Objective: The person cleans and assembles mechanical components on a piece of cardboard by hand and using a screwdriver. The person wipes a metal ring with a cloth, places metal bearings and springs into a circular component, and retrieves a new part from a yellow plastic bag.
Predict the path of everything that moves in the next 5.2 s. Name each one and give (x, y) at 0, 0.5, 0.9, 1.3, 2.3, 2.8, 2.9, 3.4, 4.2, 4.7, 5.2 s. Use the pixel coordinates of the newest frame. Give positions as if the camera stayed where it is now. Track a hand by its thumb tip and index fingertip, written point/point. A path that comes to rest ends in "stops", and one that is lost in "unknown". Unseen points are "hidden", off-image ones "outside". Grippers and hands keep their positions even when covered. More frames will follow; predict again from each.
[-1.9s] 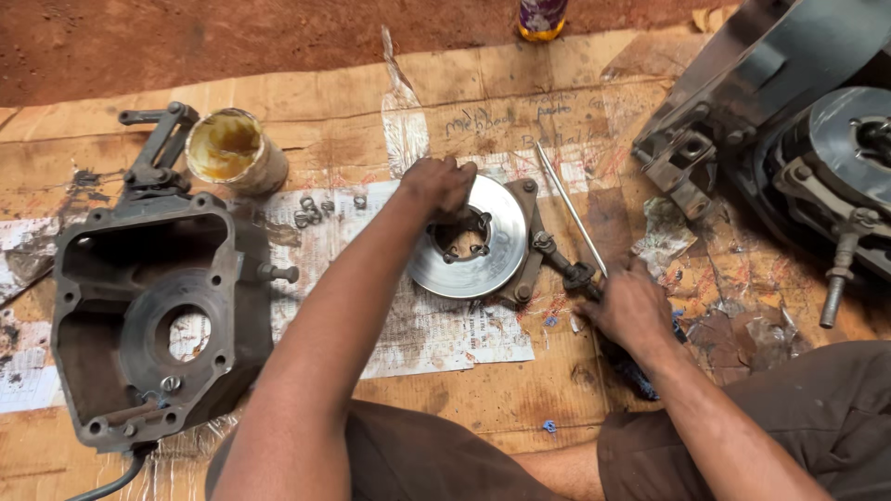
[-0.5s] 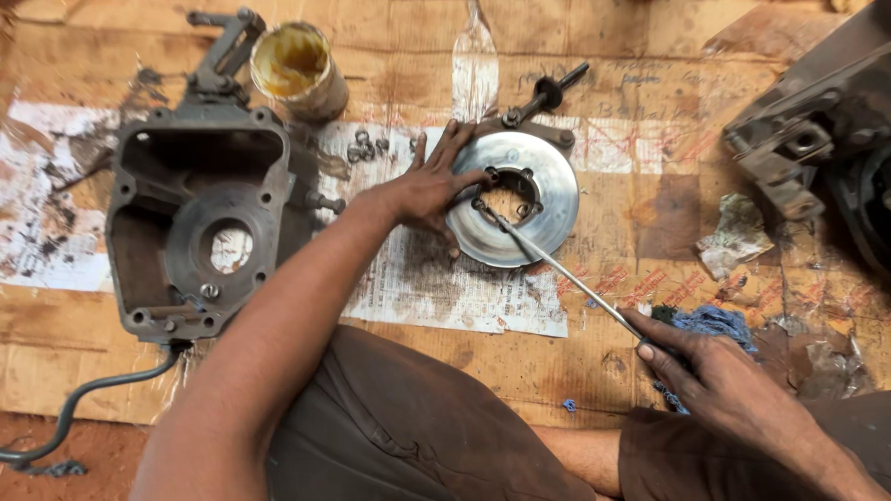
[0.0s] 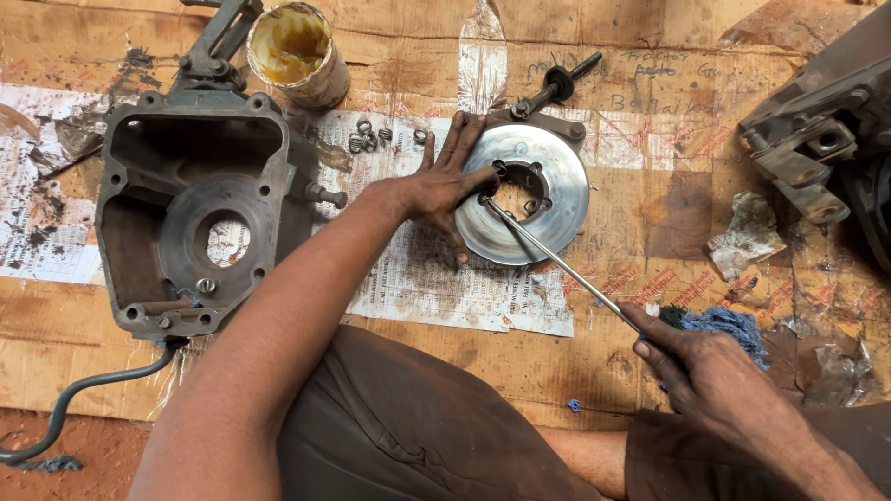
shiny steel brake disc: (521, 193) (525, 196) (512, 188) (509, 185) (552, 180) (556, 177) (554, 178) (552, 164) (545, 165) (504, 242) (396, 258)
long screwdriver with blue handle: (592, 289) (540, 337) (668, 266) (583, 87) (629, 272) (600, 311) (579, 315) (732, 253) (685, 123) stops
metal linkage with threaded rod: (522, 110) (522, 110) (519, 103) (516, 95) (453, 125) (453, 125) (453, 125) (453, 125) (453, 125) (469, 125) (448, 119)
left hand: (458, 258)/(495, 172) (460, 266)/(515, 178) (503, 173)/(511, 93) (512, 171)/(493, 102) (480, 247)/(534, 158) (484, 247)/(538, 159) (482, 247)/(531, 165) (488, 225)/(529, 115) (564, 233)/(563, 202) (463, 309)/(493, 252) (344, 267)/(383, 265)
right hand: (638, 350)/(621, 294) (577, 385)/(529, 357) (619, 313)/(647, 311) (536, 186)/(583, 155) (661, 343)/(655, 285) (591, 350)/(590, 314) (570, 348)/(556, 315) (713, 302)/(726, 267) (620, 165)/(627, 159) (624, 161)/(621, 162) (625, 169)/(625, 167)

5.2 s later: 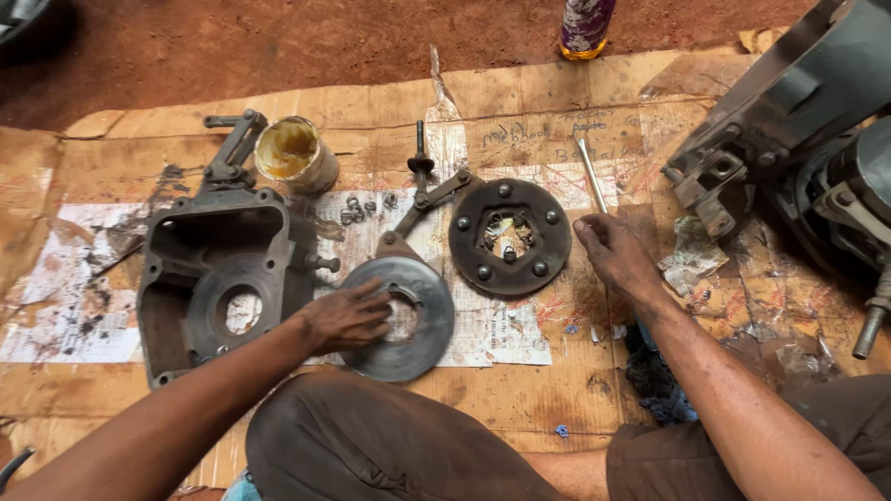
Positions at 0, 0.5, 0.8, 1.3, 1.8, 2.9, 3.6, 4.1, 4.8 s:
dark metal ring plate with ball pockets: (510, 238) (509, 233) (520, 241) (533, 273) (536, 278) (545, 276) (537, 274) stops
steel ball bearing: (551, 217) (551, 217) (560, 230) (575, 254) (573, 259) hidden hidden hidden hidden
steel ball bearing: (540, 269) (540, 269) (540, 269) (540, 269) (540, 269) (548, 300) hidden hidden hidden
left hand: (350, 330)/(384, 326) (479, 236)/(448, 217) (482, 222)/(465, 228) (492, 266)/(483, 248) (497, 262)/(495, 239) (534, 257)/(530, 290) (532, 263)/(543, 277) (540, 325)/(532, 295) (569, 264)/(553, 270)
right hand: (579, 225)/(583, 223) (548, 200)/(561, 186) (549, 188)/(558, 193) (584, 262)/(589, 245) (575, 257)/(574, 250) (556, 330)/(565, 296) (561, 325)/(556, 306) (563, 295)/(563, 291) (578, 253)/(568, 275)

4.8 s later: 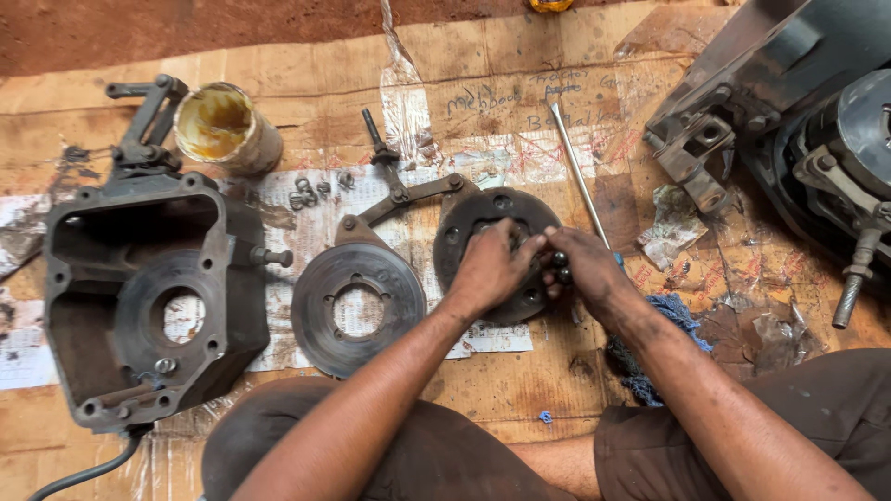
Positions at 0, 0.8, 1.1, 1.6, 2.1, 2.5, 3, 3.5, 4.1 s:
steel ball bearing: hidden (511, 114) (492, 130) (505, 138) (519, 146) stops
left hand: (538, 243)/(521, 249) (408, 117)/(399, 112) (414, 117)/(408, 119) (422, 127)/(416, 128) (482, 225)/(444, 211) (491, 235)/(436, 204) stops
right hand: (547, 232)/(537, 254) (493, 138)/(496, 127) (489, 150)/(487, 118) (482, 158)/(484, 126) (510, 179)/(520, 162) (496, 234)/(498, 221) (497, 234)/(497, 223) (515, 223)/(519, 207) (501, 274)/(496, 245)

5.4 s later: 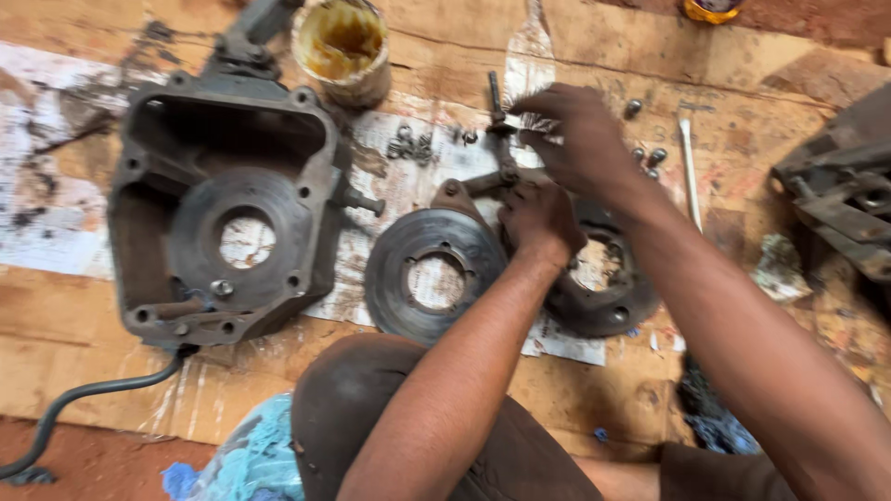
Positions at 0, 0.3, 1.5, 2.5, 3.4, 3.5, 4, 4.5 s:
dark metal ring plate with ball pockets: (596, 267) (600, 271) (611, 262) (609, 262) (614, 267) (617, 269) (613, 262) (631, 259)
small coil spring: (512, 117) (472, 31) stops
left hand: (577, 235)/(545, 190) (578, 231)/(552, 200) (565, 203)/(536, 218) (568, 204)/(546, 212) (577, 214)/(561, 214) (578, 218)/(564, 217) (600, 315)/(614, 284) (670, 301)/(623, 268)
right hand: (521, 135)/(515, 115) (609, 275)/(604, 254) (606, 264)/(599, 252) (600, 277)/(601, 260) (701, 284)/(711, 271) (682, 280)/(698, 266) (678, 269)/(683, 263) (708, 255)/(679, 257)

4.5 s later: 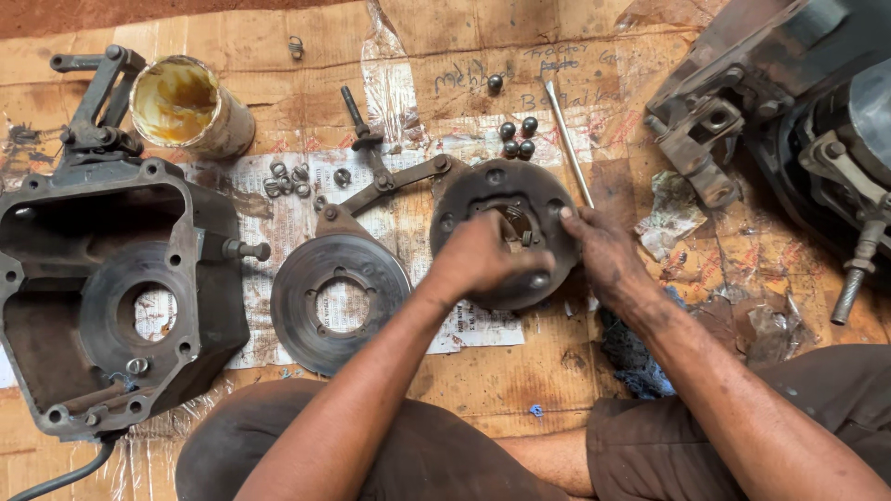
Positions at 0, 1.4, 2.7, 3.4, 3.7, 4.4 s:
small coil spring: hidden (510, 212) hidden (276, 209) stops
left hand: (549, 266)/(509, 242) (534, 236)/(521, 252) (517, 232)/(513, 237) (399, 184)/(380, 163) (510, 213)/(522, 229) (507, 203)/(517, 214)

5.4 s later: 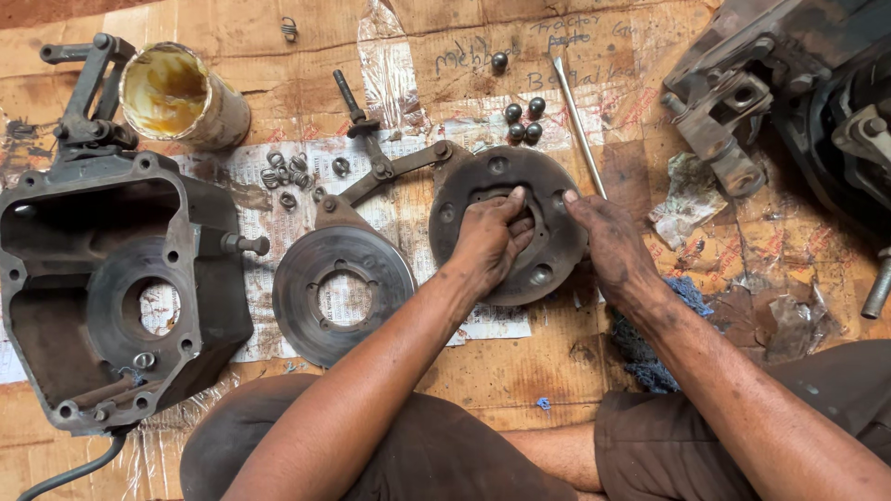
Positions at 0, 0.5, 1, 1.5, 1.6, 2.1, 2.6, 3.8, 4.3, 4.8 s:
dark metal ring plate with ball pockets: (507, 225) (508, 227) (494, 229) (483, 248) stops
blue cleaning rag: (660, 337) (660, 337) (660, 337) (659, 348) (685, 337) (633, 318) (618, 231) (423, 262) (433, 321) (549, 200)
left hand: (521, 187)/(531, 196) (519, 198)/(529, 211) (331, 169)/(304, 150) (443, 167)/(406, 134) (481, 188)/(446, 150) (627, 252)/(646, 236) (586, 235)/(600, 181) (175, 81)/(274, 53) (201, 79)/(283, 62) (198, 81)/(274, 66)
right hand: (571, 197)/(562, 209) (573, 198)/(561, 211) (557, 194)/(553, 204) (667, 317)/(684, 267) (706, 300)/(712, 269) (672, 336)/(657, 279) (590, 224)/(579, 157) (449, 247)/(434, 237) (470, 281)/(446, 276) (572, 243)/(558, 220)

